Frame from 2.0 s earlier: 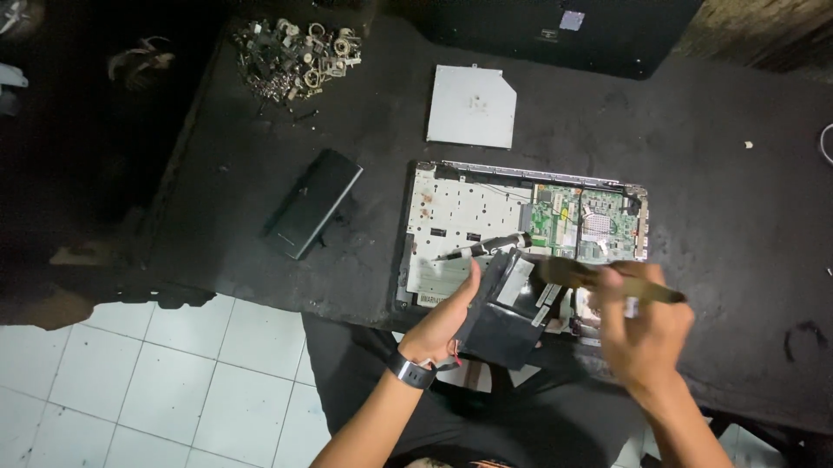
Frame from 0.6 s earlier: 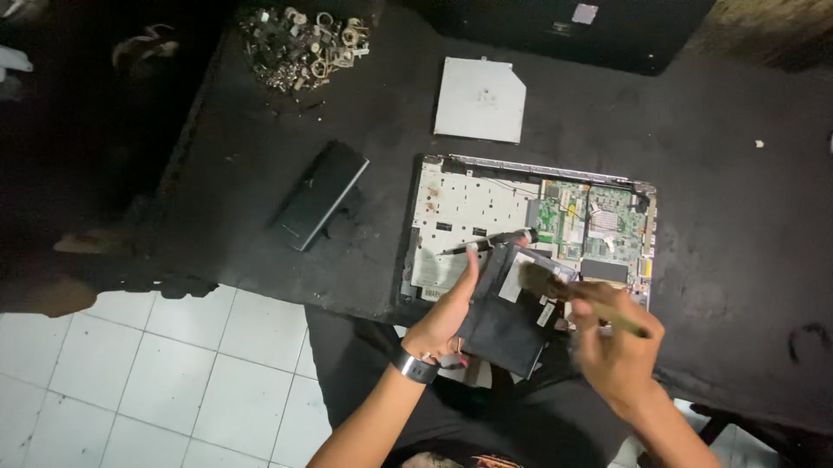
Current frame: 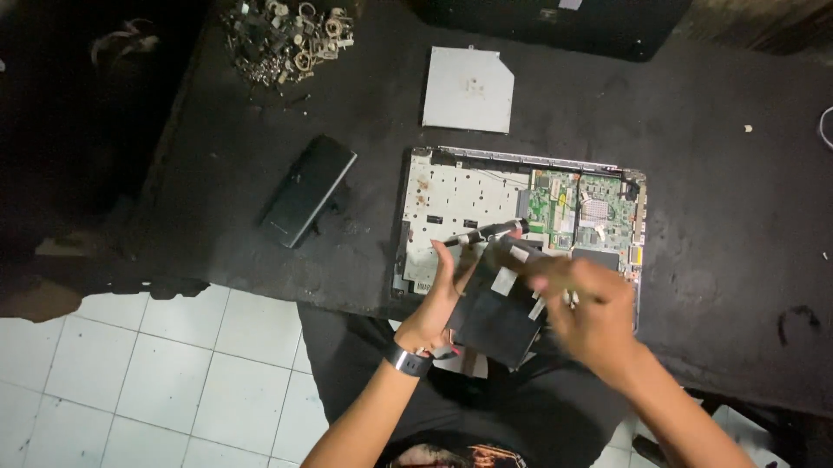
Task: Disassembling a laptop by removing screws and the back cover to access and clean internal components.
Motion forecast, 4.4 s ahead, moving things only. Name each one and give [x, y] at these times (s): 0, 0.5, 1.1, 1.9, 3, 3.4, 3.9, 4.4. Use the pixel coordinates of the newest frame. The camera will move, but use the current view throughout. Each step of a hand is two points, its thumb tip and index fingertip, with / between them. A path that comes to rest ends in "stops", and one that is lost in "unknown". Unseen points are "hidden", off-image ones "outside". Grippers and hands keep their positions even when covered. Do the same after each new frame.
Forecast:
black laptop battery with white labels: [501, 304] [512, 302] [499, 284] [498, 294] [503, 293] [503, 298] [499, 289] [511, 309]
wooden-handled paintbrush: [547, 273] [605, 240] [585, 349] [550, 268] [577, 268] [607, 288] [559, 365] [658, 312]
left hand: [437, 242]/[507, 239] [443, 249]/[470, 247] [455, 248]/[503, 227] [422, 240]/[499, 249] [420, 246]/[497, 251] [423, 242]/[508, 227] [466, 252]/[518, 250] [493, 296]/[512, 285]
right hand: [535, 293]/[534, 308] [599, 228]/[597, 240] [592, 343]/[581, 339] [530, 271]/[533, 273] [581, 281]/[576, 296] [608, 294]/[616, 308] [564, 364]/[563, 369] [654, 292]/[617, 308]

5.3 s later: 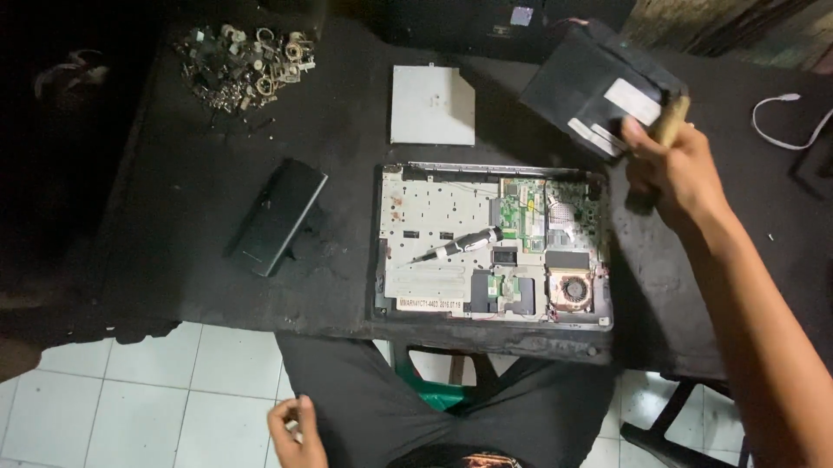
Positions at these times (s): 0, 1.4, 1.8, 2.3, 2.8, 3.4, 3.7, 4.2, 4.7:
black laptop battery with white labels: [600, 91] [546, 126] stops
wooden-handled paintbrush: [657, 149] [640, 134] [654, 173] [644, 193] stops
black and white screwdriver: [461, 244] [461, 244] [461, 244] [461, 244] [461, 244] [462, 250] [521, 279] [504, 296] [490, 303]
right hand: [624, 123]/[654, 148] [620, 136]/[635, 132] [637, 175]/[646, 158] [502, 249]/[503, 224] [503, 243]/[501, 214] [484, 263]/[481, 240] [533, 283]/[546, 257] [500, 304]/[540, 285] [488, 313]/[520, 299]

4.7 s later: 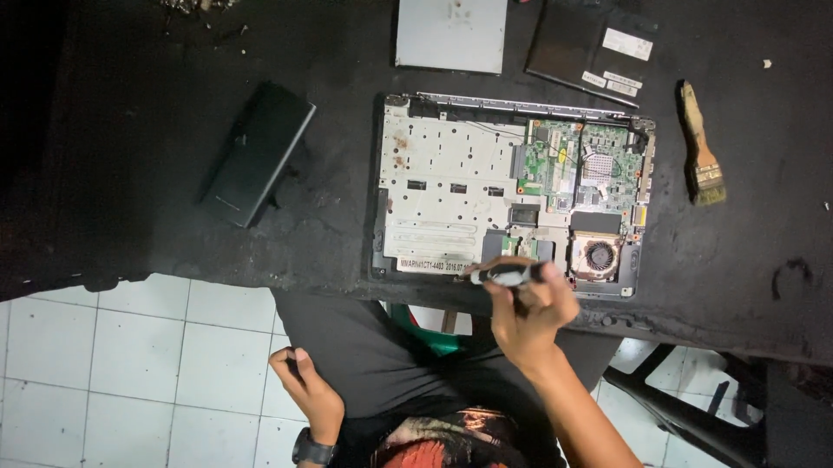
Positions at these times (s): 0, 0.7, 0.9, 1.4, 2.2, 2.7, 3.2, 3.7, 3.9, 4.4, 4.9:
black and white screwdriver: [505, 274] [474, 290] [482, 291] [478, 284] [487, 288] [488, 290] [488, 291] [488, 291] [501, 284] [577, 281] [617, 306]
left hand: [296, 353]/[303, 363] [295, 356]/[302, 367] [296, 355]/[302, 365] [297, 355]/[304, 365] [295, 356]/[303, 367] [295, 354]/[286, 330] [294, 355]/[286, 332] [294, 355]/[287, 332] [296, 354]/[287, 331] [432, 338]/[447, 330] [512, 311]/[515, 303]
right hand: [499, 281]/[542, 273] [460, 294]/[479, 307] [463, 295]/[494, 293] [463, 292]/[490, 288] [459, 301]/[499, 291] [460, 303]/[506, 299] [465, 301]/[507, 301] [467, 303]/[512, 298] [478, 294]/[533, 294] [553, 300]/[649, 264] [595, 315]/[718, 303]

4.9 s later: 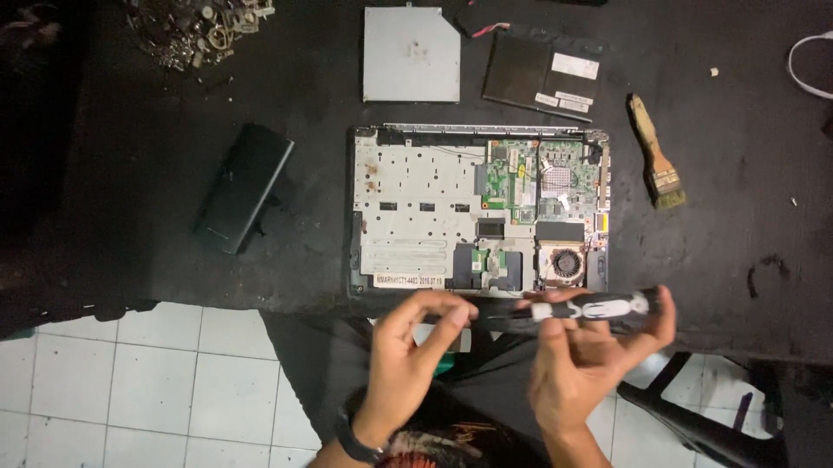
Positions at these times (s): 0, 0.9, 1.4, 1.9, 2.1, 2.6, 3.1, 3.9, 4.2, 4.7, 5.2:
black and white screwdriver: [582, 308] [655, 318] [662, 314] [693, 288] [694, 258] [693, 247] [643, 248] [658, 249] [653, 248] [659, 247] [656, 241]
left hand: [461, 313]/[467, 307] [411, 76]/[408, 70] [351, 232]/[351, 232] [315, 383]/[285, 376] [315, 376]/[286, 373] [319, 376]/[287, 371] [313, 380]/[286, 372] stops
right hand: [550, 315]/[660, 296] [625, 315]/[722, 313] [631, 312]/[735, 321] [652, 278]/[767, 302] [659, 253]/[769, 269] [653, 245]/[752, 249] [619, 248]/[692, 248] [623, 252]/[704, 246] [614, 252]/[698, 249] [621, 255]/[702, 243] [618, 250]/[703, 237]

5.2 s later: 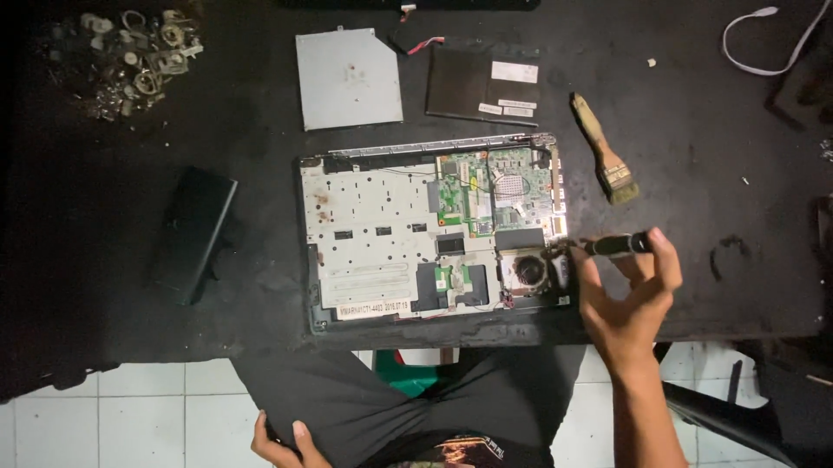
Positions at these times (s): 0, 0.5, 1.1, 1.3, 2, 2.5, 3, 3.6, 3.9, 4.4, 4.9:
black and white screwdriver: [609, 244] [614, 245] [630, 295] [578, 342] [582, 363] [587, 358] [627, 290] [584, 264] [583, 260] [581, 257] [599, 276]
left hand: [292, 419]/[266, 416] [293, 420]/[267, 416] [389, 386]/[402, 374] [458, 370]/[468, 344] [340, 122]/[337, 114] [343, 99]/[346, 87] [531, 271]/[535, 241] [559, 282]/[558, 251] [559, 288]/[554, 250] [555, 292]/[552, 245] [555, 299]/[561, 256]
right hand: [577, 255]/[650, 239] [584, 257]/[656, 239] [585, 303]/[709, 281] [534, 337]/[648, 322] [552, 368]/[629, 339] [564, 361]/[632, 336] [607, 290]/[625, 254] [565, 267]/[573, 248] [564, 268]/[572, 253] [566, 272]/[569, 244] [568, 271]/[584, 253]

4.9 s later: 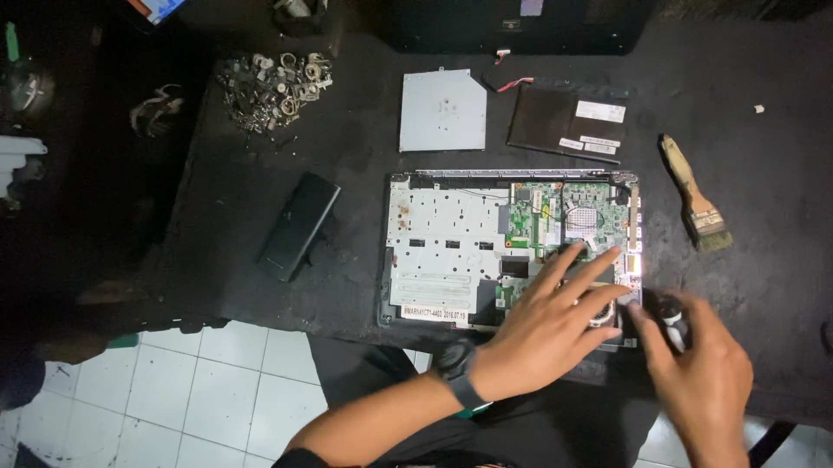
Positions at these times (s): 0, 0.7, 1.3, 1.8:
black and white screwdriver: [670, 324] [659, 343] [666, 344] [696, 393]
small black laptop speaker: [628, 313] [628, 313] [625, 312] [631, 349]
left hand: [612, 334]/[624, 292] [361, 398]/[368, 394] [338, 399]/[345, 396] [341, 383]/[339, 374]
right hand: [635, 313]/[656, 298] [628, 326]/[659, 338] [634, 325]/[662, 325] [636, 367]/[686, 360]

